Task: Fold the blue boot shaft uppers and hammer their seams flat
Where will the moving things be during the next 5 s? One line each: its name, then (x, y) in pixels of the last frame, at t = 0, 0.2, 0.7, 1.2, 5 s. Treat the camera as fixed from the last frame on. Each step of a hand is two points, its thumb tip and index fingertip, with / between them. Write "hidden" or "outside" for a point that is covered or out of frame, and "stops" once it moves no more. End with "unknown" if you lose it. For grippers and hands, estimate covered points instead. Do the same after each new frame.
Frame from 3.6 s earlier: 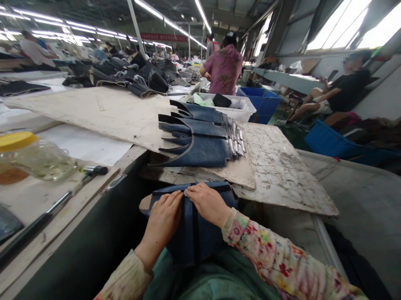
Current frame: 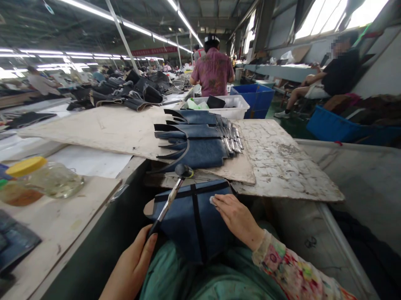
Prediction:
black-handled hammer: (161, 215) (166, 217) (104, 206) (70, 219) (70, 219)
tan wooden shaping board: (149, 208) (149, 208) (149, 208) (149, 208) (181, 206)
small gray scraper tool: (213, 200) (212, 202) (213, 202) (233, 184) hidden
left hand: (157, 236)/(161, 229) (159, 234)/(162, 227) (100, 228)/(100, 222) (133, 216)/(135, 208) (183, 193)/(191, 188)
right hand: (219, 208)/(210, 201) (219, 208)/(209, 201) (219, 211)/(211, 201) (231, 187)/(229, 180) unknown

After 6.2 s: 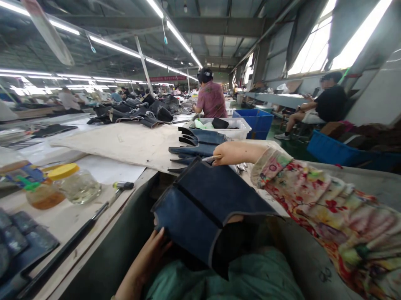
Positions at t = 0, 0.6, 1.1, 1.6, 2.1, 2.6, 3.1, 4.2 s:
blue boot shaft upper: (204, 208) (206, 225) (211, 238) (213, 232) (198, 221) (198, 220) (200, 218) (208, 220)
tan wooden shaping board: (233, 219) (162, 219) stops
small gray scraper tool: (211, 158) (234, 183) (242, 210) (244, 201) (241, 204) (245, 211) (257, 208) (218, 205)
left hand: (163, 225)/(163, 219) (156, 205)/(159, 204) (209, 197)/(210, 196) (218, 209)/(220, 197) (221, 214)/(226, 202) (221, 213)/(224, 206) (232, 212)/(237, 204) (208, 215)/(213, 207)
right hand: (214, 166)/(221, 166) (231, 189)/(240, 193) (241, 213)/(243, 218) (239, 202)/(242, 207) (240, 207)/(247, 215) (241, 213)/(249, 221) (255, 209)/(249, 202) (223, 212)/(216, 207)

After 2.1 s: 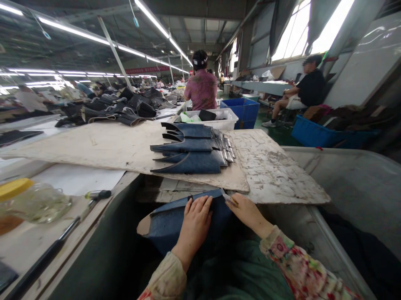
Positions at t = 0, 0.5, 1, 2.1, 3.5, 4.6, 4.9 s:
blue boot shaft upper: (185, 223) (184, 222) (186, 219) (195, 221) (190, 229) stops
small gray scraper tool: (228, 198) (232, 205) (243, 201) (204, 203) (194, 208) (204, 205) (196, 207)
left hand: (208, 212)/(212, 199) (208, 211)/(211, 203) (219, 208)/(224, 199) (194, 215)/(200, 206) (188, 217)/(191, 213) (186, 219)/(188, 211) (181, 220)/(183, 211)
right hand: (227, 201)/(235, 209) (228, 208)/(237, 214) (241, 202)/(236, 196) (209, 210)/(202, 206) (199, 212)/(194, 211) (211, 211)/(203, 207) (203, 210)/(195, 209)

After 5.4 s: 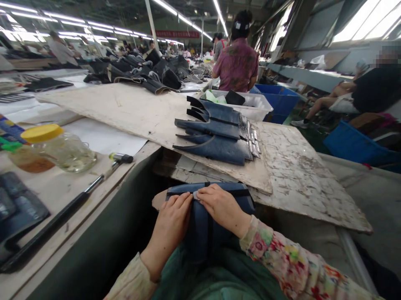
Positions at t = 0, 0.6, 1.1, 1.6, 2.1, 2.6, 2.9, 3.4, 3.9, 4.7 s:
black-handled hammer: (83, 197) (83, 197) (83, 197) (82, 199) (134, 235) (160, 229) (173, 216) (181, 222) (179, 214) (203, 211)
blue boot shaft upper: (206, 221) (200, 222) (205, 222) (211, 222) (211, 222) (213, 218) (213, 215) (216, 218) (212, 213) (216, 218)
small gray scraper tool: (197, 195) (169, 195) (190, 196) (216, 204) (228, 207) (229, 205) (230, 205) (232, 207) (234, 203) (240, 207)
left hand: (188, 208)/(193, 196) (166, 206)/(168, 198) (168, 207)/(171, 200) (78, 207)/(73, 206) (127, 256)/(131, 253) (153, 252)/(153, 249) (169, 239)/(169, 235) (171, 241)/(172, 240) (174, 237)/(174, 232) (197, 224)/(196, 222)
right hand: (200, 201)/(195, 199) (173, 202)/(169, 202) (195, 202)/(188, 199) (223, 213)/(215, 205) (236, 216)/(227, 207) (236, 216)/(228, 206) (237, 216)/(229, 205) (238, 215)/(229, 206) (242, 215)/(233, 205) (246, 216)/(238, 206)

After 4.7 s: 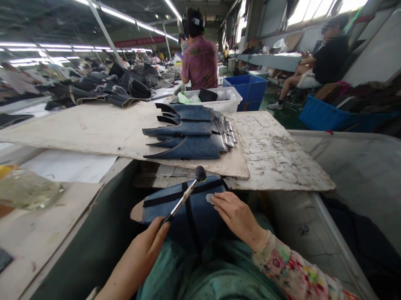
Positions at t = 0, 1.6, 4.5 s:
black-handled hammer: (174, 212) (1, 234) (1, 234)
tan wooden shaping board: (137, 212) (137, 212) (176, 199)
small gray scraper tool: (210, 198) (180, 201) (267, 131)
left hand: (168, 226)/(171, 225) (93, 238)/(97, 224) (173, 191)/(175, 188)
right hand: (216, 205)/(208, 198) (191, 202)/(182, 196) (258, 136)/(261, 139)

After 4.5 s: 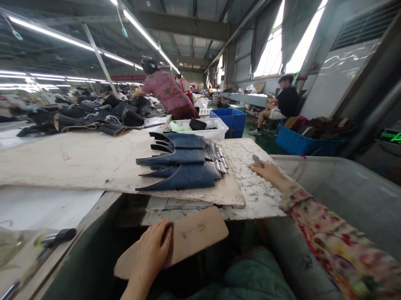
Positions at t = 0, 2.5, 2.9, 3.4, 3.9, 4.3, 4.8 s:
blue boot shaft upper: (191, 177) (100, 197) (101, 222) (178, 239) (187, 249) (194, 263) (194, 268)
tan wooden shaping board: (175, 241) (122, 267) stops
small gray scraper tool: (257, 161) (137, 24) (163, 142) (213, 176) (224, 182) (218, 203) (222, 217)
left hand: (170, 229)/(172, 225) outside/(4, 257) (20, 288)/(17, 277) (116, 274)/(137, 251) (134, 237)/(132, 226) (178, 230)/(177, 217) (190, 231)/(190, 216)
right hand: (250, 165)/(254, 168) (141, 86)/(151, 95) (158, 156)/(164, 158) (212, 185)/(217, 187) (218, 193)/(217, 196) (221, 211)/(216, 210) (222, 223)/(218, 220)

